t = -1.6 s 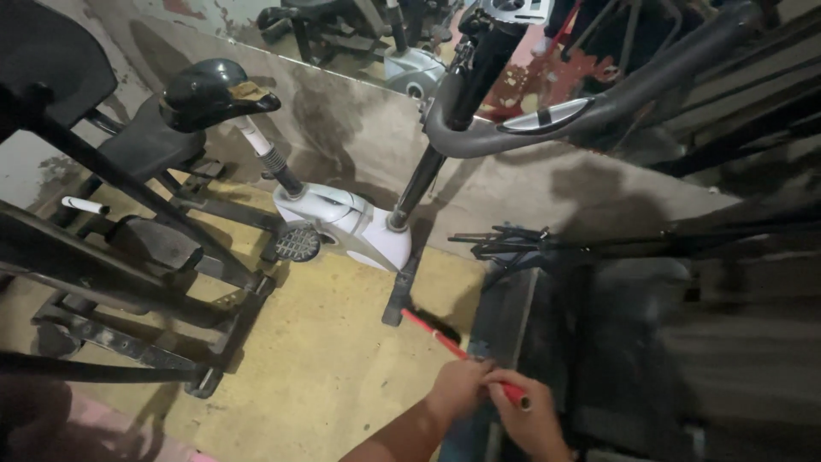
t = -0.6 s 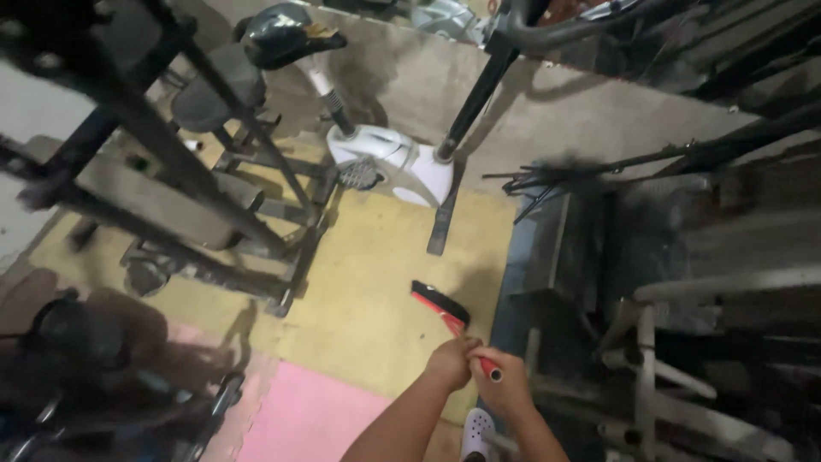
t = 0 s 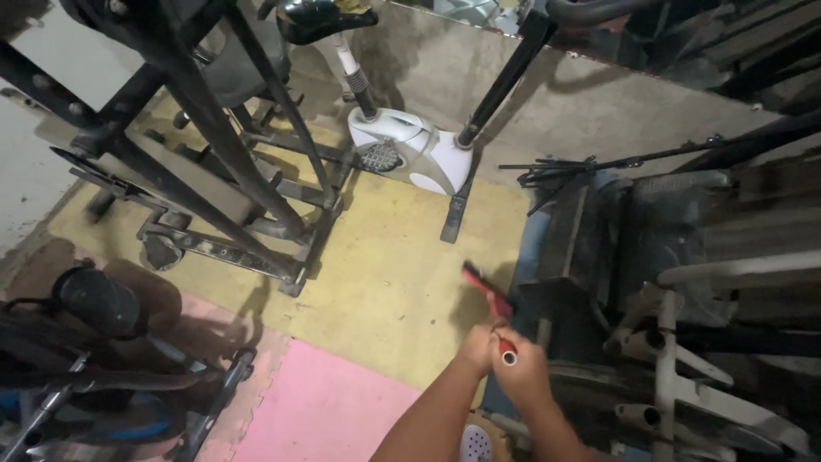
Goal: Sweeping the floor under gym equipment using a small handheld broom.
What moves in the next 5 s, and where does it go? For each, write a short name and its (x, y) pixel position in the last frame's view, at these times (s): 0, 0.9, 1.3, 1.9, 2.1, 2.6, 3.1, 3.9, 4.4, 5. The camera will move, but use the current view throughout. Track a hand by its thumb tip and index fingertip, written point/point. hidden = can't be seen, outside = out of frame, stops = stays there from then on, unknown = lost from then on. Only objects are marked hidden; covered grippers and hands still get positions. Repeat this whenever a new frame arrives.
red broom with black bristles: (495, 308) (430, 276) (358, 366) (401, 252) (395, 296) (420, 269) (406, 187) (376, 184) (353, 161) (340, 173)
left hand: (507, 342)/(509, 337) (451, 306)/(457, 299) (412, 350)/(408, 349) (415, 280)/(420, 276) (411, 305)/(409, 303) (420, 281)/(415, 278) (414, 219)/(417, 209) (402, 213)/(403, 207) (374, 185)/(376, 181) (367, 192)/(367, 191)
right hand: (495, 345)/(499, 332) (449, 319)/(446, 305) (417, 336)/(412, 335) (409, 285)/(409, 277) (412, 310)/(412, 303) (425, 257)/(427, 257) (401, 211)/(407, 202) (397, 219)/(395, 206) (361, 190)/(363, 177) (360, 196)/(358, 186)

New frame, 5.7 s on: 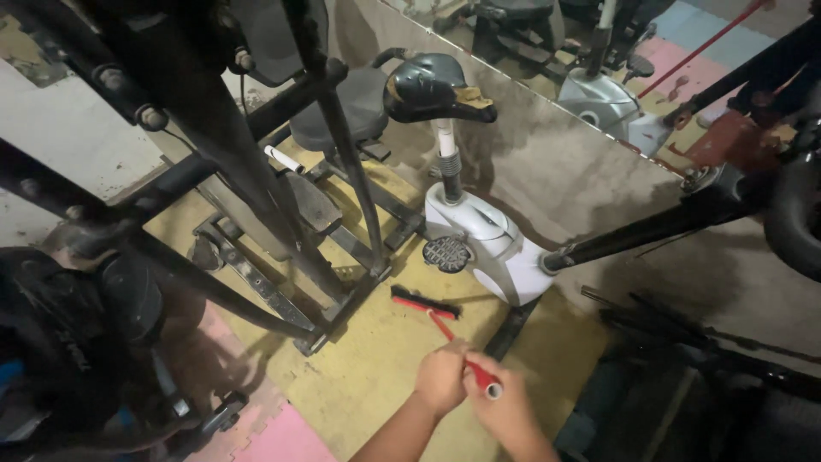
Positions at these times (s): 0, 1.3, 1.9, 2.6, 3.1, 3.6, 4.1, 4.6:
red broom with black bristles: (444, 329) (386, 413) outside outside (362, 444) outside outside outside
left hand: (466, 370)/(470, 360) (409, 440)/(408, 440) outside outside outside/(381, 461) outside outside outside
right hand: (471, 380)/(467, 359) outside/(395, 450) outside outside outside outside outside outside

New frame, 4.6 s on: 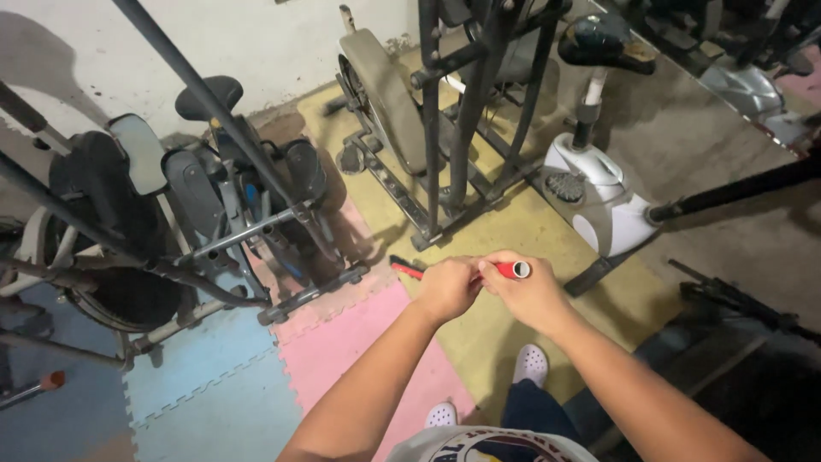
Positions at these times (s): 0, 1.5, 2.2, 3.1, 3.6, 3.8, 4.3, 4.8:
red broom with black bristles: (418, 275) (491, 240) (479, 260) (556, 237) (486, 254) (467, 249) (430, 209) (420, 185)
left hand: (484, 283)/(478, 279) (528, 240)/(533, 223) (499, 277)/(507, 269) (583, 246)/(588, 230) (524, 252)/(522, 242) (515, 252)/(510, 247) (460, 242)/(455, 219) (437, 226)/(425, 189)
right hand: (486, 270)/(482, 267) (551, 234)/(538, 221) (511, 275)/(501, 262) (612, 237)/(595, 228) (557, 215)/(543, 221) (530, 231)/(525, 245) (484, 242)/(478, 241) (447, 214)/(440, 212)

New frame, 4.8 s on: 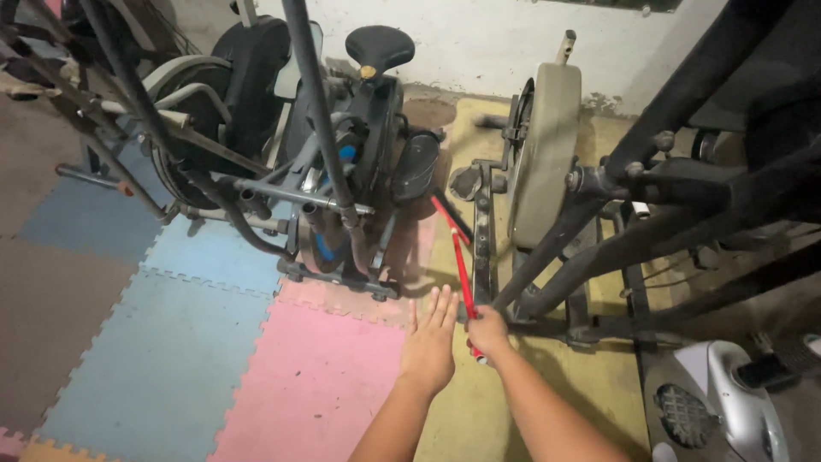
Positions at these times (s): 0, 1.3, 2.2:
red broom with black bristles: (463, 273) (480, 312) (458, 353)
left hand: (441, 343)/(452, 295) (430, 364)/(460, 313) (426, 369)/(440, 328)
right hand: (471, 327)/(467, 316) (493, 358)/(487, 359) (469, 409)/(465, 403)

